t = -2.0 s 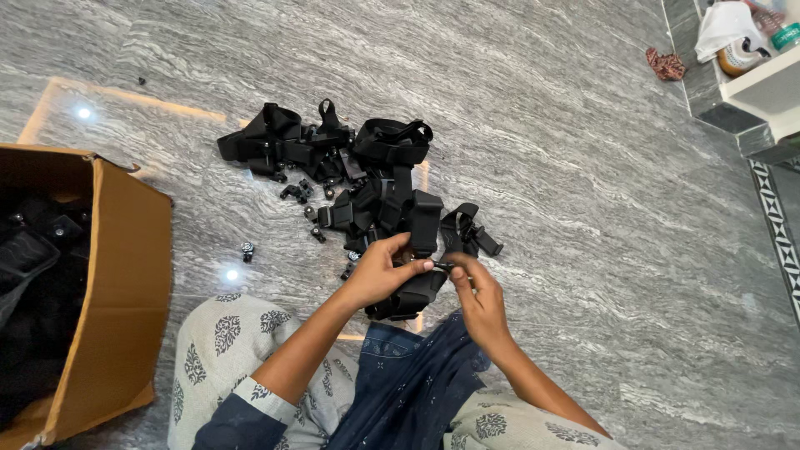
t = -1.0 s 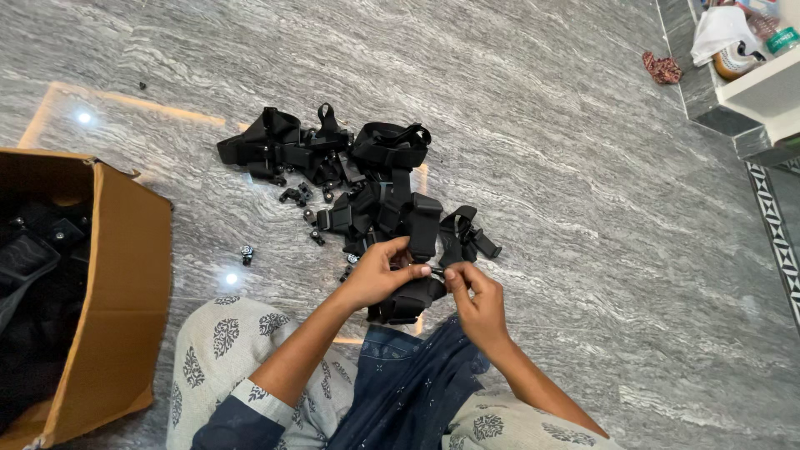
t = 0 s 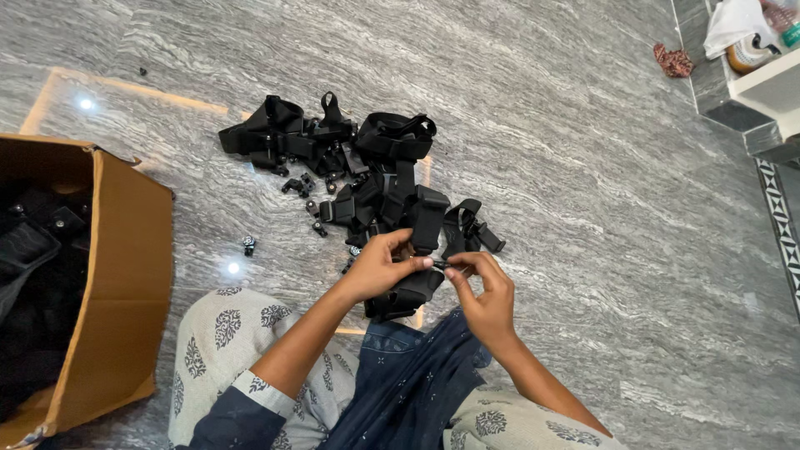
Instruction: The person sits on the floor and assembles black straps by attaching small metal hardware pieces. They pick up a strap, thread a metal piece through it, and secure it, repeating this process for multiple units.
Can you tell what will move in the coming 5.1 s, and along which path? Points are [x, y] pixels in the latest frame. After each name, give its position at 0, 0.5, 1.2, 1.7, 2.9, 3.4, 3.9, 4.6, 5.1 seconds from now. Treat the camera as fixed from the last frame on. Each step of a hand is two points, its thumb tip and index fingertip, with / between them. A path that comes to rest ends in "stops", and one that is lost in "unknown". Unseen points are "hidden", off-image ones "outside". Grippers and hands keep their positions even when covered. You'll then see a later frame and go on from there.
black head strap with phone clamp: [416, 262] [416, 259] [436, 262] [325, 222] hidden hidden hidden hidden hidden
black head strap with mount plate: [366, 233] [366, 233] [366, 233] [366, 233] [366, 233] [366, 233] [381, 230] [383, 232] [400, 254]
left hand: [430, 265]/[430, 250] [430, 261]/[432, 247] [443, 274]/[437, 246] [330, 211]/[322, 194] outside [386, 258]/[388, 243] [383, 252]/[382, 224] [393, 247]/[382, 232] [409, 232]/[393, 227]
right hand: [449, 269]/[453, 262] [447, 267]/[456, 248] [460, 262]/[459, 263] [454, 262]/[454, 253] [440, 279]/[443, 278] [437, 282]/[442, 281] [436, 287]/[442, 284] [436, 285]/[439, 283] [443, 276]/[458, 244]

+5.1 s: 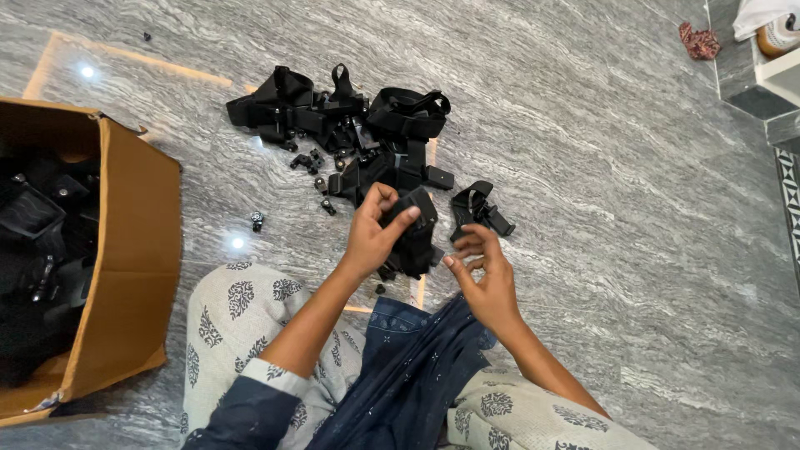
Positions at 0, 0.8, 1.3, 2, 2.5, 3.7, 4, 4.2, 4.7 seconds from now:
black head strap with mount plate: [410, 233] [456, 255] [453, 250] [438, 247] [423, 244] [457, 253] [419, 258] [425, 232] [431, 240]
small round black mount adapter: hidden hidden hidden hidden hidden hidden [445, 271] [449, 256] [459, 254]
left hand: [415, 211]/[398, 206] [435, 262]/[448, 255] [432, 269]/[442, 233] [416, 223]/[427, 230] [380, 194]/[386, 217] [443, 271]/[437, 266] [429, 236]/[422, 240] [426, 228]/[416, 231] [432, 234]/[413, 242]
right hand: [446, 258]/[464, 226] [486, 249]/[483, 243] [460, 258]/[470, 237] [480, 252]/[488, 236] [462, 266]/[464, 246] [480, 251]/[506, 217] [465, 256]/[466, 241] [462, 255]/[466, 255] [462, 257]/[454, 255]

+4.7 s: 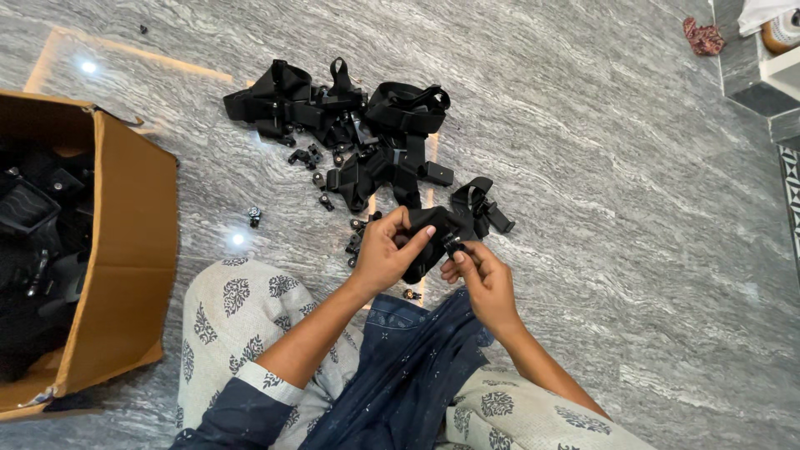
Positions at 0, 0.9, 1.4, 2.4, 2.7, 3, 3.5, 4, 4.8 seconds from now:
black head strap with mount plate: [428, 238] [433, 237] [430, 245] [435, 267] [431, 257] [435, 264] [429, 261] [423, 267] [419, 267]
small round black mount adapter: [456, 251] [469, 246] [465, 251] [460, 261] [458, 260] [455, 261] [444, 265] [433, 286] [450, 260]
left hand: [429, 231]/[410, 239] [433, 232]/[409, 249] [458, 270]/[452, 224] [452, 274]/[455, 247] [448, 271]/[452, 242] [451, 271]/[451, 243] [434, 266]/[448, 244] [417, 280]/[440, 271] [431, 267]/[442, 246]
right hand: [459, 254]/[451, 252] [464, 252]/[463, 247] [465, 252]/[459, 250] [480, 248]/[457, 262] [477, 246]/[455, 276] [470, 253]/[455, 275] [458, 260]/[444, 277] [434, 291]/[420, 300] [443, 270]/[438, 258]

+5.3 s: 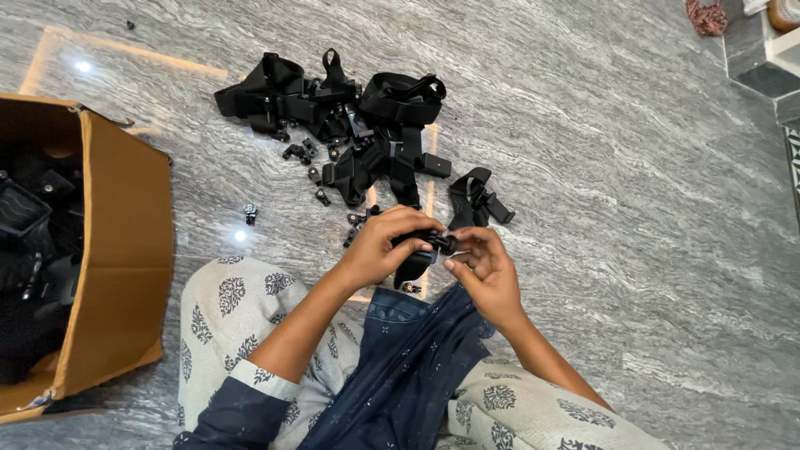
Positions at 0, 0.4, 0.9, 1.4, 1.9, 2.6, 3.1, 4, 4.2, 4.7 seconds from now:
small round black mount adapter: [448, 245] [449, 245] [451, 246] [452, 247] [456, 252] [462, 252] [457, 255] stops
left hand: [426, 246]/[439, 228] [428, 245]/[439, 226] [433, 250]/[443, 233] [434, 255]/[446, 235] [432, 253]/[443, 237] [423, 253]/[432, 232] [433, 260]/[445, 235] stops
right hand: [449, 261]/[460, 233] [450, 259]/[456, 233] [448, 262]/[460, 238] [458, 252]/[462, 241] [452, 261]/[457, 249] [457, 261]/[466, 246] [455, 265]/[464, 246] [449, 265]/[459, 252] [448, 265]/[455, 251] [444, 268]/[463, 251]

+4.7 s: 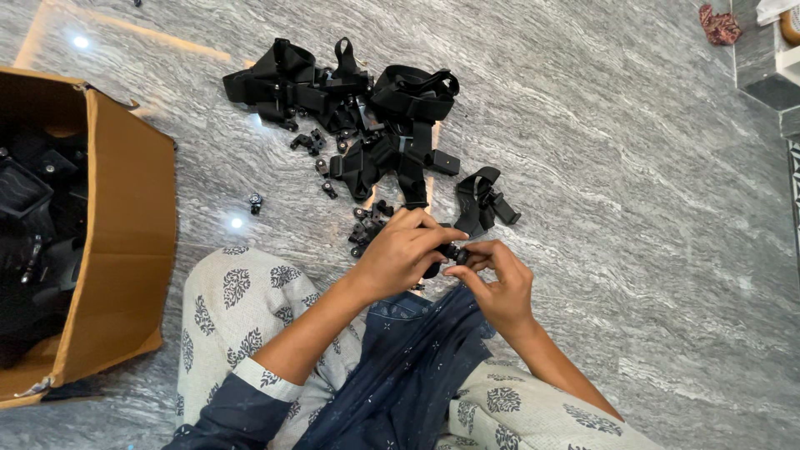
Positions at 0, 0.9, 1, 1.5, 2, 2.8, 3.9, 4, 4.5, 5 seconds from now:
small round black mount adapter: [459, 255] [455, 256] [455, 255] [444, 231] [436, 226] [454, 247] [452, 258] [452, 256] [480, 241] [472, 236]
left hand: [441, 258]/[460, 234] [445, 257]/[463, 233] [446, 258]/[461, 234] [446, 250]/[445, 225] [442, 245]/[429, 213] [444, 252]/[434, 228] [451, 261]/[454, 216] [449, 260]/[457, 219] [450, 253]/[444, 234] [419, 217]/[425, 207]
right hand: [450, 267]/[469, 250] [449, 265]/[465, 257] [446, 265]/[467, 259] [458, 261]/[477, 234] [449, 267]/[469, 233] [445, 265]/[466, 241] [452, 260]/[460, 241] [451, 260]/[455, 243] [485, 244]/[483, 230] [471, 249]/[476, 225]

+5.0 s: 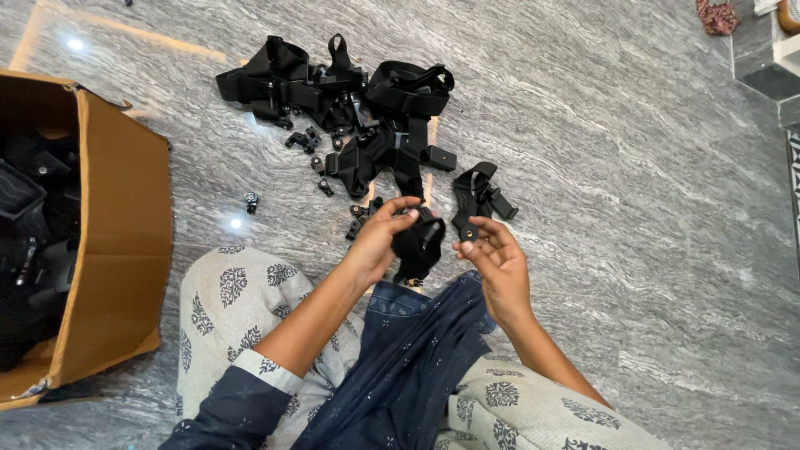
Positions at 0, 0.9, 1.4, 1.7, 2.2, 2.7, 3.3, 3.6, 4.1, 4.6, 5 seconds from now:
black head strap with mount plate: [419, 245] [431, 250] [428, 258] [426, 260] [422, 263] [415, 263] stops
small round black mount adapter: [469, 233] [475, 229] [465, 238] [463, 238] [462, 236] [459, 245] [456, 240] [452, 237] [452, 247] stops
left hand: [415, 213]/[421, 204] [445, 254]/[452, 226] [450, 261]/[449, 243] [449, 259]/[447, 243] [446, 252]/[446, 239] [437, 246]/[441, 243] [432, 237]/[435, 238] [428, 235]/[432, 236] stops
right hand: [468, 246]/[472, 221] [487, 233]/[476, 227] [479, 236]/[475, 234] [477, 237]/[474, 234] [477, 238]/[471, 236] [470, 244]/[459, 234] [494, 240]/[462, 248] [489, 238]/[464, 250] [466, 250]/[456, 247] [476, 253]/[454, 239] [469, 250]/[453, 235]

